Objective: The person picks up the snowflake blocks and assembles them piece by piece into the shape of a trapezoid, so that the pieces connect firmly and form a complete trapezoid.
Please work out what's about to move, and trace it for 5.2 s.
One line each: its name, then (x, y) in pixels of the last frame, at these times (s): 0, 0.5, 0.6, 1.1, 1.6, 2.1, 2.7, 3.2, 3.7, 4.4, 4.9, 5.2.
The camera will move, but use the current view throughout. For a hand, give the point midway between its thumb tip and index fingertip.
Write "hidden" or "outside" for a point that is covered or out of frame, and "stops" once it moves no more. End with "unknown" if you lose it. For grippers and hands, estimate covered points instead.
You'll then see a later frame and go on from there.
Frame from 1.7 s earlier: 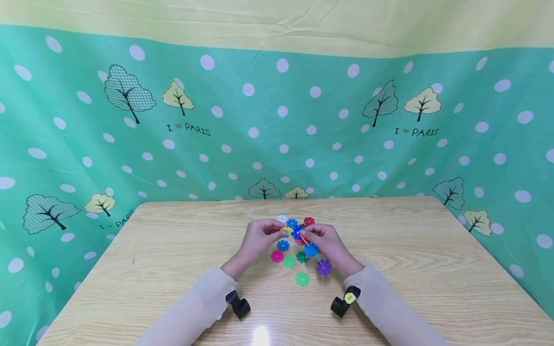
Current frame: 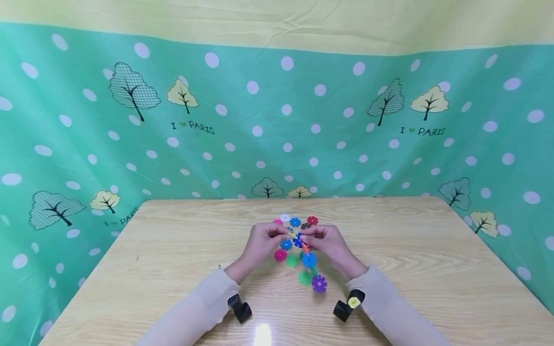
pink snowflake block: (280, 256) (280, 256) (280, 256) (280, 256) (280, 256) (279, 257) (277, 254) (280, 240) (283, 234) (287, 237) stops
left hand: (288, 238) (290, 235) (290, 234) (283, 240) (276, 255) (276, 258) (275, 258) (278, 242) (280, 235) (284, 238) (287, 242) (288, 242)

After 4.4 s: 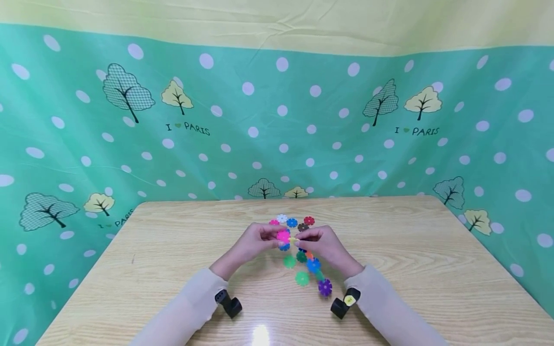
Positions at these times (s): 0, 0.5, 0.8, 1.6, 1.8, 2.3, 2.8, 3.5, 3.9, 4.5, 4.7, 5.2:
multicolored snowflake block chain: (313, 264) (315, 264) (313, 266) (308, 269) (308, 269) (307, 271) (306, 273) (310, 274) (309, 273) (311, 275) (312, 275) (318, 276)
yellow snowflake block: (293, 240) (294, 241) (293, 241) (293, 242) (294, 242) (296, 243) (296, 245) (300, 247) (301, 245) (302, 249) stops
pink snowflake block: (283, 237) (283, 240) (283, 240) (284, 238) (286, 237) (289, 240) (289, 240) (292, 242) (293, 240) (293, 243) (294, 244) (295, 248)
pink snowflake block: (274, 223) (274, 223) (274, 223) (274, 223) (274, 223) (274, 223) (274, 225) (265, 231) (273, 235) (285, 238) (287, 238) (290, 241)
left hand: (281, 239) (283, 242) (284, 242) (281, 240) (275, 234) (261, 223) (271, 226) (263, 233) (270, 236) (279, 239) (281, 240) (284, 241)

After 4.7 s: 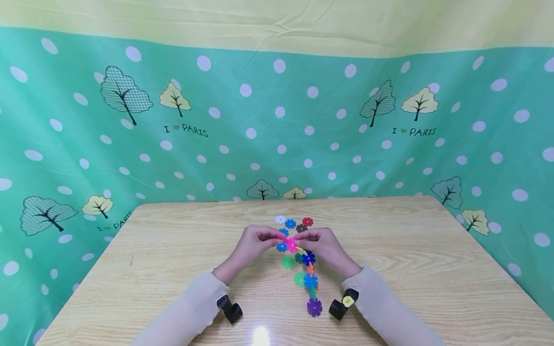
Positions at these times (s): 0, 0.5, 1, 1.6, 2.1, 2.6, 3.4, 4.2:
multicolored snowflake block chain: (311, 276) (317, 276) (316, 278) (316, 271) (320, 272) stops
blue snowflake block: (281, 247) (281, 247) (281, 247) (281, 247) (281, 247) (283, 245) (278, 247) (283, 236)

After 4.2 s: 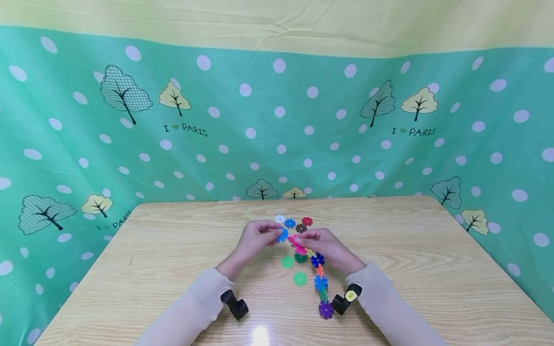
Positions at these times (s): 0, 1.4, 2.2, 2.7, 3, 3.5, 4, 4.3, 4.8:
multicolored snowflake block chain: (320, 274) (321, 275) (322, 276) (323, 277) (324, 277) (326, 281) (320, 283) (302, 283) (287, 279)
yellow snowflake block: (310, 254) (311, 256) (312, 257) (316, 257) (318, 257) (321, 261) (317, 267) (305, 267) (293, 266)
pink snowflake block: (301, 249) (301, 251) (302, 254) (307, 253) (309, 251) (314, 253) (312, 257) (303, 256) (294, 255)
pink snowflake block: (294, 240) (295, 241) (297, 242) (301, 243) (304, 244) (307, 244) (307, 247) (302, 245) (298, 245)
blue snowflake block: (282, 235) (286, 239) (287, 243) (292, 236) (295, 235) stops
light green snowflake block: (287, 262) (287, 262) (287, 262) (287, 262) (287, 262) (288, 263) (282, 262) (275, 261) (270, 245)
left hand: (278, 232) (284, 235) (285, 238) (282, 244) (285, 259) (286, 263) (281, 264) (273, 262) (267, 245)

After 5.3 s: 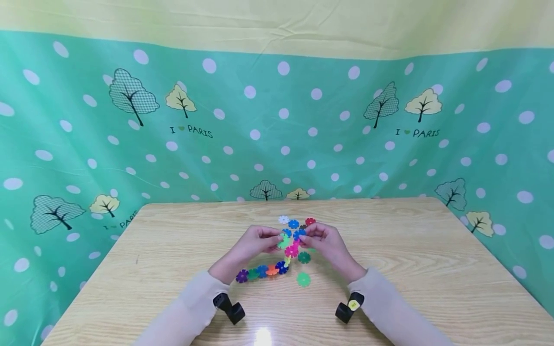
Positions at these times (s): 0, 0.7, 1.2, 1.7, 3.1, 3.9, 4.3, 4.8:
multicolored snowflake block chain: (279, 269) (275, 270) (275, 271) (273, 266) (271, 266) (283, 272) (303, 283) (319, 286)
yellow snowflake block: (287, 261) (285, 263) (284, 264) (281, 261) (279, 263) (291, 266) (311, 274) (325, 276)
pink snowflake block: (292, 252) (290, 255) (288, 256) (287, 254) (285, 257) (297, 257) (316, 262) (330, 264)
blue snowflake block: (299, 235) (298, 239) (299, 241) (299, 241) (301, 246) (312, 242) (327, 243) (340, 244)
light green snowflake block: (285, 241) (288, 245) (288, 246) (289, 247) (290, 247) (300, 244) (315, 247) (331, 251)
left hand: (279, 239) (284, 242) (285, 242) (285, 243) (284, 245) (274, 241) (281, 256) (301, 280)
right hand: (299, 239) (298, 244) (298, 246) (299, 248) (290, 248) (297, 247) (314, 250) (329, 252)

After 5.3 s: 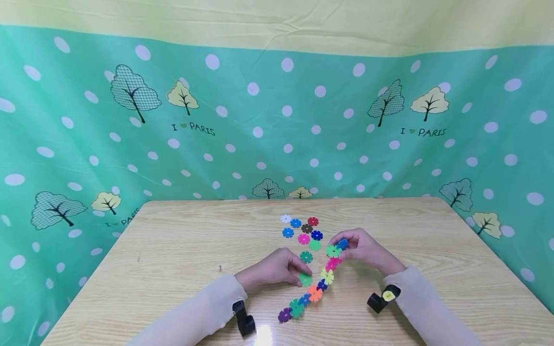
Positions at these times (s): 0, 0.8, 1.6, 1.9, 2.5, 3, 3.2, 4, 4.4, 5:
multicolored snowflake block chain: (321, 286) (305, 268) (291, 267) (289, 267) (285, 267) (284, 266) (283, 267) (286, 270) (290, 273) (294, 275)
yellow snowflake block: (327, 276) (313, 262) (299, 262) (297, 262) (293, 262) (292, 263) (292, 264) (294, 267) (297, 269) (302, 270)
pink snowflake block: (332, 264) (320, 253) (306, 253) (304, 254) (300, 254) (299, 254) (299, 255) (302, 259) (305, 260) (309, 261)
blue snowflake block: (343, 245) (334, 238) (321, 240) (320, 240) (317, 241) (316, 243) (316, 244) (319, 249) (321, 248) (325, 247)
light green snowflake block: (333, 251) (322, 241) (309, 241) (307, 242) (304, 242) (303, 243) (303, 244) (305, 248) (309, 249) (313, 249)
light green snowflake block: (306, 280) (288, 249) (296, 242) (297, 242) (296, 243) (295, 243) (295, 244) (297, 246) (300, 249) (304, 249)
left hand: (304, 283) (285, 251) (292, 241) (293, 241) (290, 241) (290, 244) (291, 245) (292, 247) (286, 240) (276, 230)
right hand: (331, 252) (322, 243) (307, 244) (306, 243) (302, 244) (302, 245) (302, 245) (299, 249) (301, 250) (306, 251)

